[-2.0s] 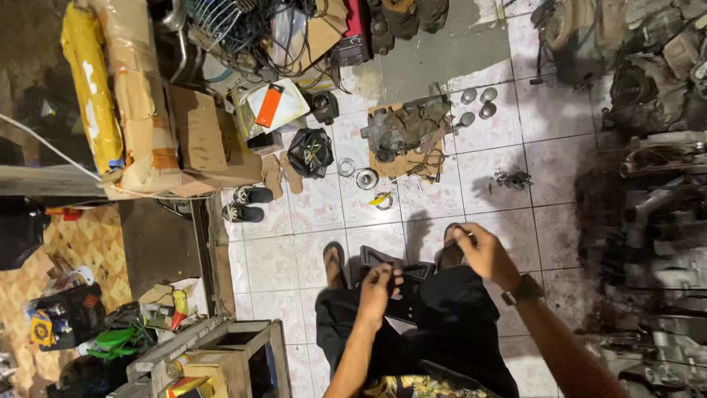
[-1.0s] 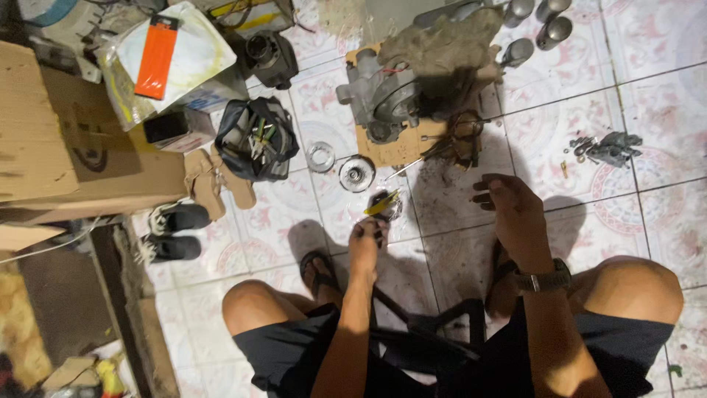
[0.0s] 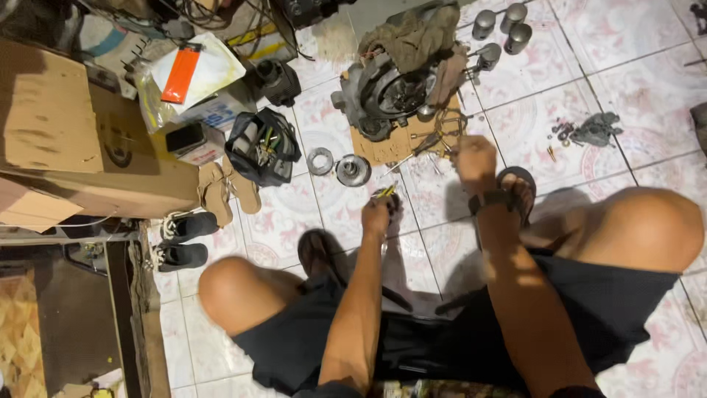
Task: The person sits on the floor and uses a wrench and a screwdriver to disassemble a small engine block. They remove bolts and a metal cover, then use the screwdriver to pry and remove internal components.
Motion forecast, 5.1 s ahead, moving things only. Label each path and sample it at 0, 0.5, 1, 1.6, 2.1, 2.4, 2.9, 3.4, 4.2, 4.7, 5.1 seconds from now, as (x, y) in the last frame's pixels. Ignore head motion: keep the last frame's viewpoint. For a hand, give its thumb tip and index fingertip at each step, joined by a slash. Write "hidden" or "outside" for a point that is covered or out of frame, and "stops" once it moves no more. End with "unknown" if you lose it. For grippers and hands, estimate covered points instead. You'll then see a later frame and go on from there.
screwdriver with black and orange handle: (411, 157) (408, 162) (399, 156) (386, 149) (437, 133) (424, 124) (432, 142) (431, 155) (431, 170) (476, 121) (516, 47)
small black engine part: (387, 202) (399, 199) (397, 188) (386, 144) (357, 110) (383, 133) (395, 129) (396, 138) (401, 151) hidden hidden
left hand: (384, 200)/(385, 204) (400, 200)/(404, 203) (404, 188)/(409, 193) (382, 135)/(394, 134) (356, 105)/(362, 126) (388, 135)/(383, 142) (398, 130)/(395, 137) (400, 145)/(396, 149) (408, 162)/(399, 171) (419, 64)/(408, 53) (396, 29)/(397, 16)
right hand: (463, 141)/(460, 142) (422, 156)/(418, 149) (414, 151)/(418, 152) (401, 168)/(403, 152) (435, 139)/(435, 131) (438, 133)/(424, 117) (438, 150)/(432, 144) (434, 164)/(427, 162) (433, 181)/(424, 182) (466, 133)/(466, 127) (505, 60)/(501, 76)

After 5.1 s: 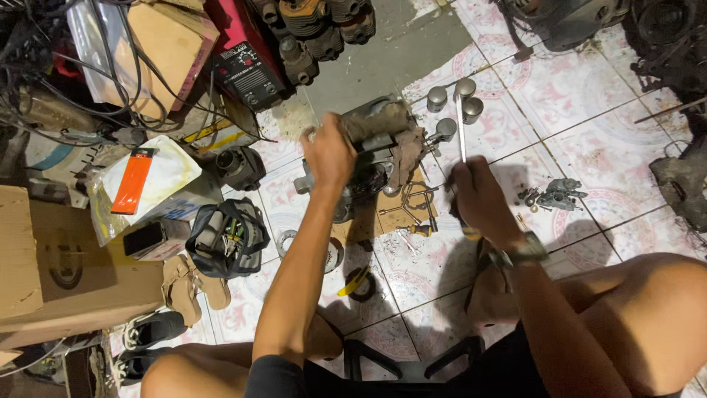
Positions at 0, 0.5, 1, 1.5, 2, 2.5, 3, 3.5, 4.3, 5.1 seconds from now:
screwdriver with black and orange handle: (462, 155) (428, 146) (427, 153) (315, 201) (288, 200) (337, 197) (339, 200) (355, 190) (358, 193) (290, 42)
large olive-brown rag: (370, 122) (300, 167) (331, 187) (271, 211) (225, 229) (256, 228) (248, 246) (246, 246) (199, 269) hidden
small pinkish-brown rag: (407, 153) (405, 148) (388, 151) (287, 208) (240, 227) (269, 228) (282, 236) (268, 225) (250, 217) (250, 217)
black tool pouch: (228, 237) (228, 237) (228, 237) (228, 237) (228, 237) (226, 243) (254, 227) stops
left hand: (341, 137)/(340, 126) (279, 154)/(278, 156) (308, 179)/(312, 173) (279, 202)/(267, 192) (220, 217)/(203, 222) (259, 220)/(257, 223) (287, 235)/(287, 229) (245, 205)/(249, 195) (303, 181)/(290, 145) (313, 115)/(331, 109)
right hand: (453, 167)/(452, 178) (408, 151)/(418, 158) (391, 155)/(410, 155) (302, 217)/(304, 211) (276, 217)/(281, 216) (320, 213)/(325, 212) (320, 221)/(329, 219) (339, 206)/(342, 201) (373, 220)/(357, 188) (277, 66)/(291, 46)

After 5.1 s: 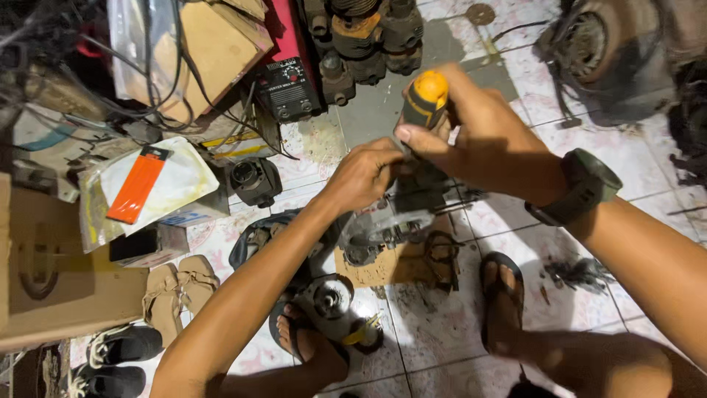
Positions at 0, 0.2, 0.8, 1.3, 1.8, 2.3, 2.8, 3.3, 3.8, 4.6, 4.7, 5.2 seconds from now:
screwdriver with black and orange handle: (422, 108) (414, 95) (415, 132) (426, 142) (432, 143) (448, 136) (439, 146) (488, 200) (406, 270) stops
small black engine part: (400, 168) (392, 146) (390, 172) (397, 173) (393, 174) (391, 173) (396, 169) (394, 166) (371, 194) (365, 203) (365, 202) (361, 198)
left hand: (386, 167)/(411, 167) (392, 159)/(394, 167) (391, 177)/(396, 174) (392, 183)/(401, 181) (371, 194)/(398, 197) (371, 191)/(387, 197) (401, 180)/(405, 171) (410, 167)/(414, 160) (385, 187)/(391, 179) (376, 200)/(383, 194) (375, 198)/(382, 193) (373, 193)/(379, 189)
right hand: (402, 135)/(416, 109) (397, 120)/(407, 96) (403, 153)/(400, 142) (406, 166)/(422, 136) (411, 161)/(428, 135) (422, 155)/(443, 126) (417, 160)/(437, 139) (464, 208)/(463, 189) (405, 278)/(407, 252) (451, 254)/(461, 264) stops

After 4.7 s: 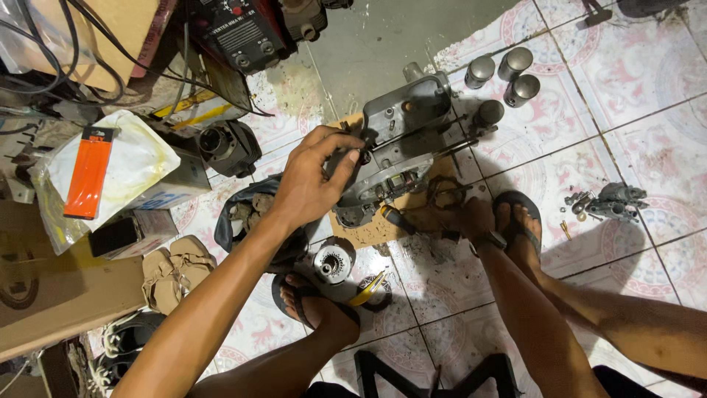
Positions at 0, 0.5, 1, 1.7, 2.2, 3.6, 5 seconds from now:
T-handle socket wrench: (470, 227) (468, 215) (468, 155) (398, 98) (378, 121) (363, 132) (374, 126)
small black engine part: (340, 160) (337, 154) (331, 131) (354, 101) (347, 110) (345, 140) hidden
gray metal engine block: (395, 151) (395, 151) (395, 151) (395, 151) (395, 151) (375, 157) (379, 158)
left hand: (351, 153)/(359, 145) (351, 146)/(357, 139) (353, 130)/(361, 117) (382, 98)/(374, 68) (370, 104)/(369, 90) (362, 158)/(357, 138) (374, 148)/(369, 144)
right hand: (457, 202)/(469, 211) (458, 203)/(471, 211) (458, 182)/(463, 166) (388, 113)/(389, 103) (377, 136)/(367, 114) (389, 116)/(358, 94) (371, 134)/(373, 130)

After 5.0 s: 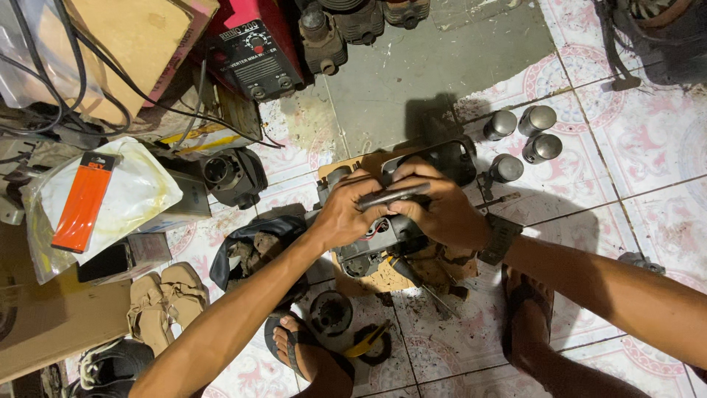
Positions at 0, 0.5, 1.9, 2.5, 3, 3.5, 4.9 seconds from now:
left hand: (388, 210)/(383, 205) (388, 210)/(380, 209) (389, 208)/(382, 203) (387, 211)/(384, 206) (389, 211)/(384, 206) (377, 220)/(379, 210) (370, 217)/(369, 218)

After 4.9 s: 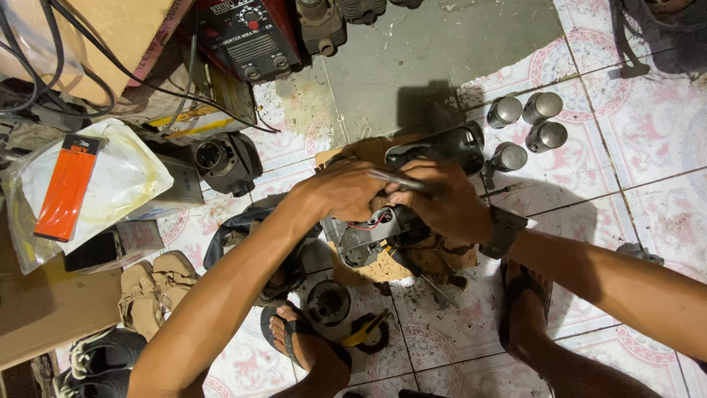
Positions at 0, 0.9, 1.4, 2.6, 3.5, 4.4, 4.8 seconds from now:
right hand: (395, 194)/(392, 190) (399, 192)/(396, 175) (392, 190)/(392, 171) (402, 184)/(390, 176) (399, 183)/(395, 168) (396, 198)/(398, 181) (397, 192)/(393, 177)

